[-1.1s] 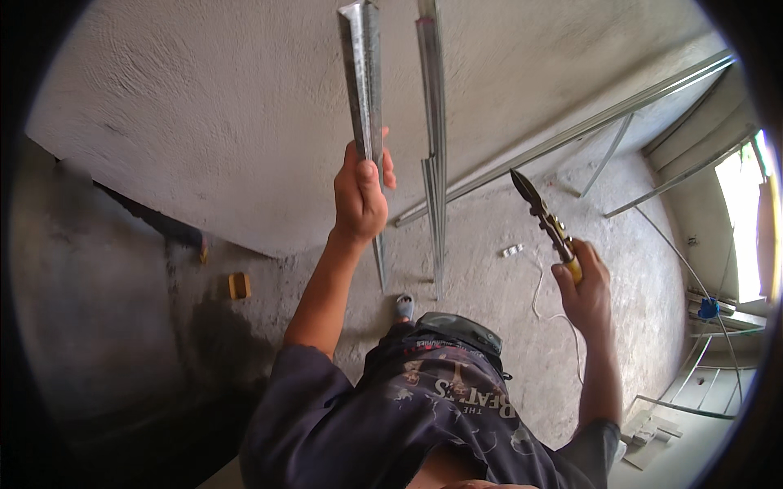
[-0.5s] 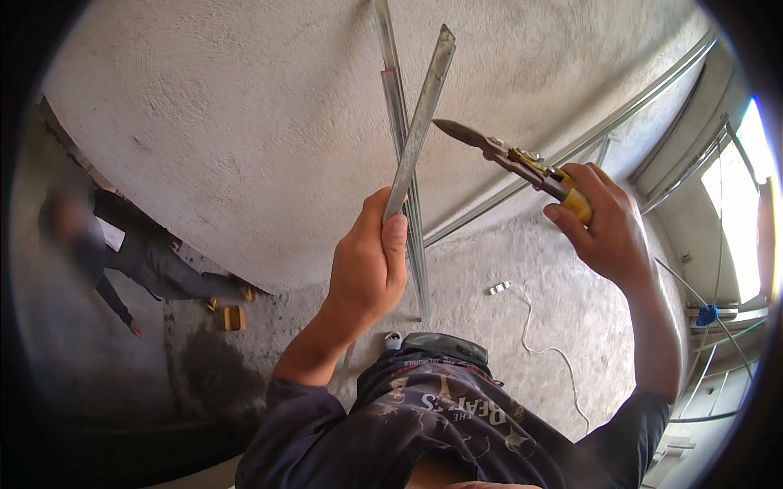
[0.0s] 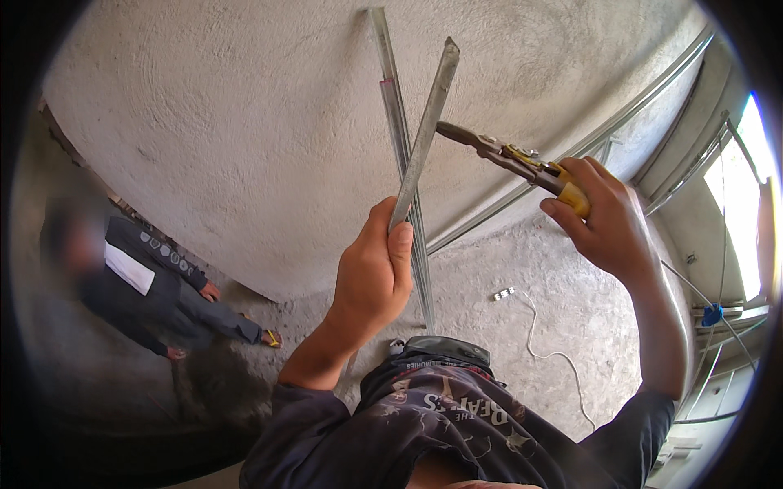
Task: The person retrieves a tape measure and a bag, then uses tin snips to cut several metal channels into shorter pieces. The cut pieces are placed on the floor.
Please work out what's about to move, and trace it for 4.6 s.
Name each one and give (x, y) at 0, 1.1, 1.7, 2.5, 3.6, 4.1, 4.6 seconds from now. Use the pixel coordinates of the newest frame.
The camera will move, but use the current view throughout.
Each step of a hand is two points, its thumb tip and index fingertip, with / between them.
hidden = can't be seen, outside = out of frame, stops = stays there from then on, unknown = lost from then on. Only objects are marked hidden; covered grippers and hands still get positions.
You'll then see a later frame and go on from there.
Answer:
yellow-handled tin snips: (519, 161) (598, 191) (661, 251) (683, 206) (720, 172) (710, 141) (705, 131)
short metal channel piece: (414, 171) (490, 195) (569, 233) (613, 214) (663, 215) (664, 200) (662, 175)
left hand: (397, 224)/(403, 209) (507, 223)/(493, 205) (599, 261)/(590, 243) (636, 205)/(630, 205) (685, 206)/(684, 209) (676, 181)/(676, 179) (675, 160)/(674, 160)
right hand: (547, 205)/(565, 177) (621, 228)/(627, 198) (669, 284)/(680, 259) (699, 228)/(700, 218) (734, 173)/(729, 154) (720, 142)/(715, 126) (717, 129)/(711, 114)

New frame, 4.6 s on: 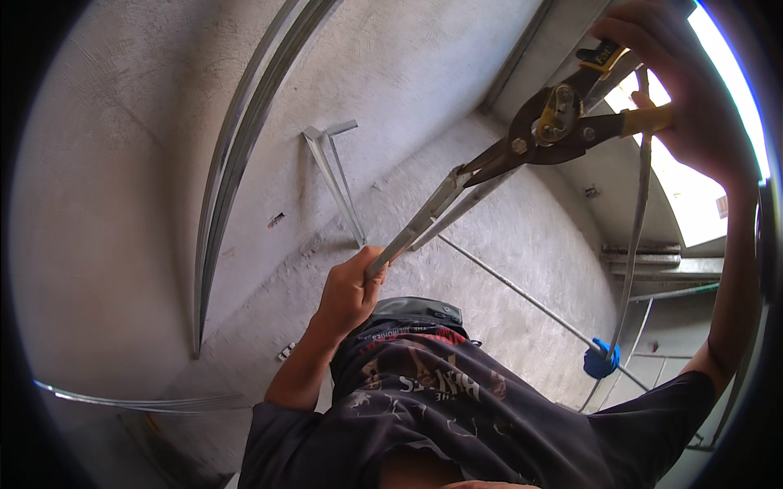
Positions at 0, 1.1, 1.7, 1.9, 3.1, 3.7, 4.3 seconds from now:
yellow-handled tin snips: (563, 121) (440, 122) (393, 173) (414, 216) (404, 260) (424, 389) outside
short metal channel piece: (406, 236) (352, 177) (336, 172) (330, 177) (333, 185) (333, 185) hidden
left hand: (384, 266)/(387, 260) (339, 190)/(349, 206) (321, 169)/(326, 178) (316, 169)/(319, 178) (380, 274)/(355, 257) (442, 398)/(424, 400) outside
right hand: (648, 106)/(620, 42) (525, 135)/(499, 87) (424, 205)/(432, 166) (441, 244)/(448, 211) (425, 269)/(425, 255) (425, 378)/(410, 394) outside

